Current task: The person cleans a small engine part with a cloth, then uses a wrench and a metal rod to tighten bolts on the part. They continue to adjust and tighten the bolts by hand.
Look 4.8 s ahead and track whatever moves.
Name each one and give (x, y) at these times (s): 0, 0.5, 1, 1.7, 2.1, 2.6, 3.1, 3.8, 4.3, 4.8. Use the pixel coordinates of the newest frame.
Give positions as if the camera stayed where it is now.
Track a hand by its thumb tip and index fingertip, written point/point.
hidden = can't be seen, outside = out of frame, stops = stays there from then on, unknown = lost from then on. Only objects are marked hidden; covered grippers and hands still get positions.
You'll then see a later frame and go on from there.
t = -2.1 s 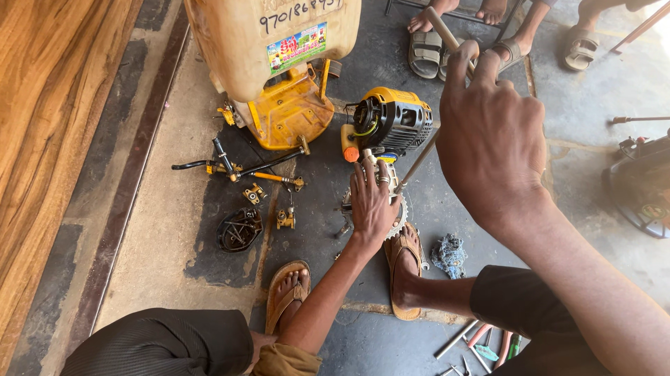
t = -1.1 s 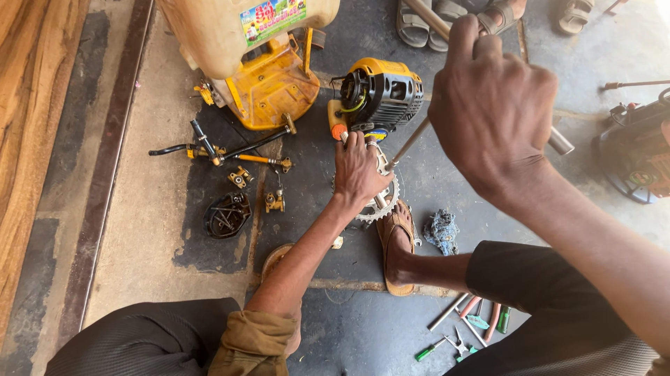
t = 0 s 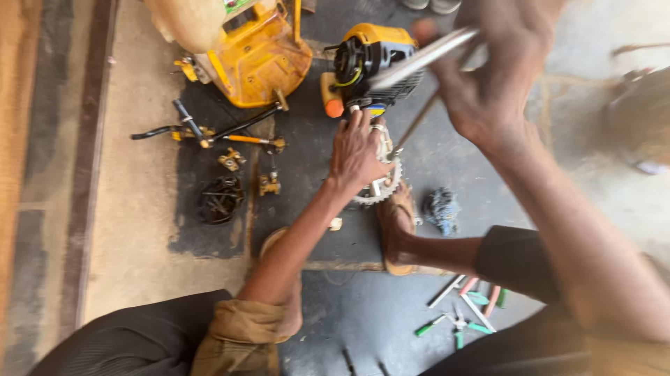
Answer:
T-handle socket wrench: (434, 96) (462, 103) (451, 101) (449, 98) (453, 104) (464, 102) (444, 101) (453, 97) (482, 98) (489, 103)
left hand: (392, 169)/(378, 119) (401, 163)/(384, 114) (401, 166)/(384, 117) (401, 165)/(382, 116) (402, 164)/(384, 111) (402, 165)/(384, 113) (402, 166)/(382, 115) (400, 166)/(388, 115) (401, 164)/(385, 113) (374, 145)/(367, 118)
right hand: (438, 29)/(465, 36) (536, 31)/(504, 67) (546, 29)/(475, 35) (519, 41)/(488, 31) (528, 60)/(519, 34) (524, 63)/(554, 23) (555, 37)/(506, 51) (551, 49)/(499, 50) (601, 69)/(549, 48) (605, 76)/(553, 56)

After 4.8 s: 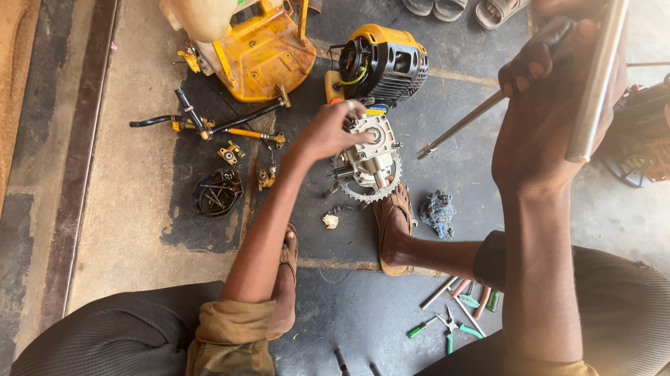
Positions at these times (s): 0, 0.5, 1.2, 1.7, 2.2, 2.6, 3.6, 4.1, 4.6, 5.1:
T-handle socket wrench: (494, 99) (489, 100) (504, 109) (564, 143) (658, 231) (624, 218) (573, 224) (561, 239) (539, 227) (532, 217)
bunch of small bolts: hidden hidden hidden hidden hidden hidden hidden (306, 223) (268, 220) (267, 224)
left hand: (372, 140)/(365, 112) (355, 118)/(354, 112) (401, 152)/(393, 144) (438, 119)/(432, 143) (387, 263)/(379, 262) (349, 203)/(344, 199) (354, 216)/(353, 206) (306, 213)/(312, 211) (268, 229)/(268, 219) (268, 233)/(264, 214)
right hand: (612, 77)/(561, 55) (588, 82)/(560, 52) (602, 86)/(577, 68) outside outside outside (614, 205)/(607, 212) (595, 207)/(589, 215) (585, 179)/(580, 189) (581, 173)/(572, 180)

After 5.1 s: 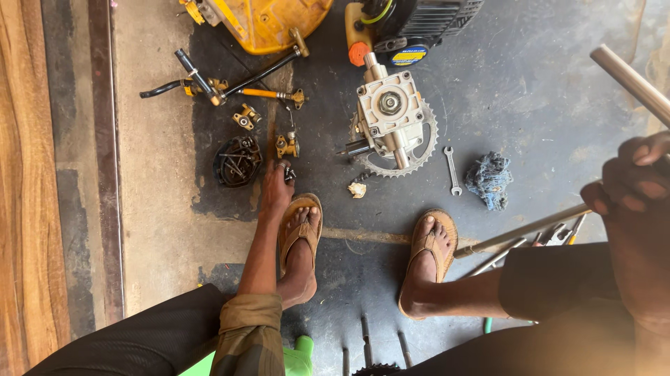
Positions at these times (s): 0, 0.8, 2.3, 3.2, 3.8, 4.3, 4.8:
T-handle socket wrench: (555, 219) (615, 231) (578, 220) (536, 201) (551, 197) (487, 190) (510, 211)
silver gearbox with sprocket: (393, 118) (393, 118) (415, 131) (414, 130) (417, 129) (411, 129) (411, 128)
left hand: (291, 182)/(286, 164) (367, 96)/(430, 100) (410, 165)/(411, 90) (410, 165)/(410, 91) (409, 163)/(411, 91) stops
right hand: (650, 168)/(633, 176) outside outside outside outside outside/(656, 165) (621, 240)/outside

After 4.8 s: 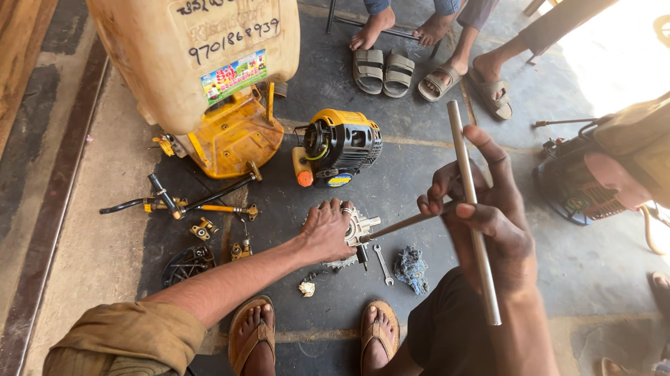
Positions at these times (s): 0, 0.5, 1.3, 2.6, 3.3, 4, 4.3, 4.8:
T-handle socket wrench: (421, 217) (450, 200) (444, 211) (448, 272) (420, 294) (419, 298) (421, 297) (454, 254)
silver gearbox with sprocket: (349, 230) (337, 220) (334, 214) (326, 206) (319, 201) (321, 197) (317, 199) (332, 199)
left hand: (349, 253)/(343, 200) (351, 249)/(344, 197) (350, 238)/(341, 193) (344, 245)/(346, 200) (338, 247)/(345, 196) (338, 242)/(347, 195) (333, 232)/(345, 195) (339, 219)/(337, 183)
right hand: (459, 211)/(466, 139) (490, 203)/(494, 150) (490, 187)/(500, 197) (487, 282)/(498, 295) (444, 335)/(447, 338) (440, 337)/(442, 337) (441, 333)/(445, 336) (474, 253)/(493, 249)

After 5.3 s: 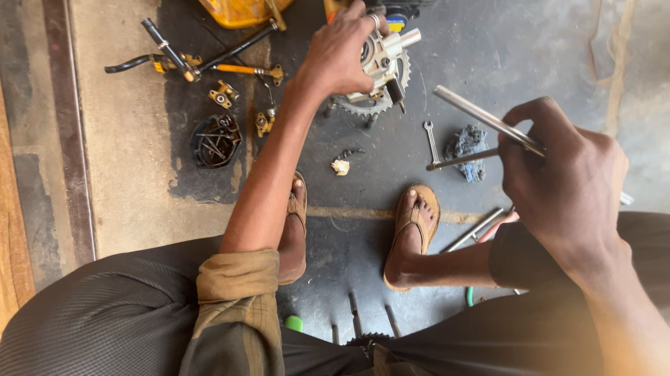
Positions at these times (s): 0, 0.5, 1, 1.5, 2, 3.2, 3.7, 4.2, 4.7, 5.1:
T-handle socket wrench: (492, 153) (445, 176) (379, 147) (384, 162) (389, 195) (547, 103) (537, 93) (515, 68) (463, 63) (469, 51)
silver gearbox with sprocket: (372, 71) (367, 75) (367, 73) (370, 94) (387, 123) (384, 125) (383, 126) (380, 125) (377, 125) (373, 126)
left hand: (363, 85)/(378, 28) (357, 96)/(376, 34) (377, 97)/(360, 17) (384, 113)/(368, 51) (391, 143)/(389, 87) (397, 148)/(390, 85) (392, 147)/(390, 86) (391, 145)/(390, 86) (389, 144)/(389, 91) (383, 131)/(391, 91)
right hand: (505, 133)/(510, 124) (447, 171)/(410, 144) (383, 152)/(350, 129) (388, 167)/(361, 159) (376, 195)/(376, 193) (471, 142)/(471, 121) (498, 128)/(497, 110) (632, 66)/(634, 50) (592, 11)/(595, 18) outside

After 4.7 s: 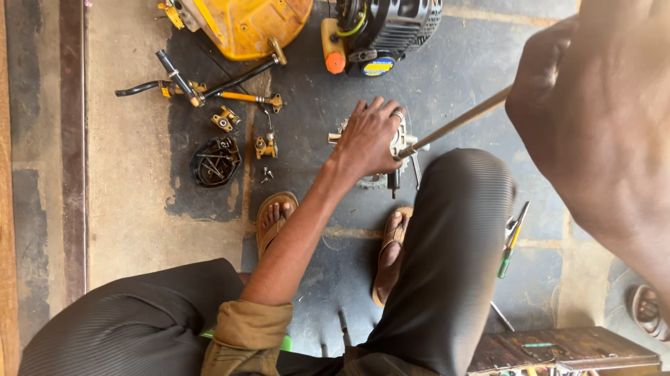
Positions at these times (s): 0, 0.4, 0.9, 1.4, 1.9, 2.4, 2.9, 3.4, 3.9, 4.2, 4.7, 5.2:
T-handle socket wrench: (482, 109) (489, 100) (493, 84) (493, 78) (496, 91) (477, 120) (492, 90) (471, 102) (499, 89) (501, 86) (475, 100) (472, 85)
left hand: (395, 165)/(397, 116) (388, 152)/(398, 115) (399, 164)/(397, 116) (403, 165)/(398, 118) (398, 166)/(403, 122) (398, 163)/(410, 109) stops
right hand: (597, 80)/(598, 85) (577, 50)/(575, 56) (561, 34)/(561, 40) (534, 37)/(535, 41) (526, 47)/(529, 50) (561, 42)/(559, 44) (590, 47)/(589, 47) outside (608, 23)/(606, 21) (606, 17)/(605, 14) outside outside/(567, 2)

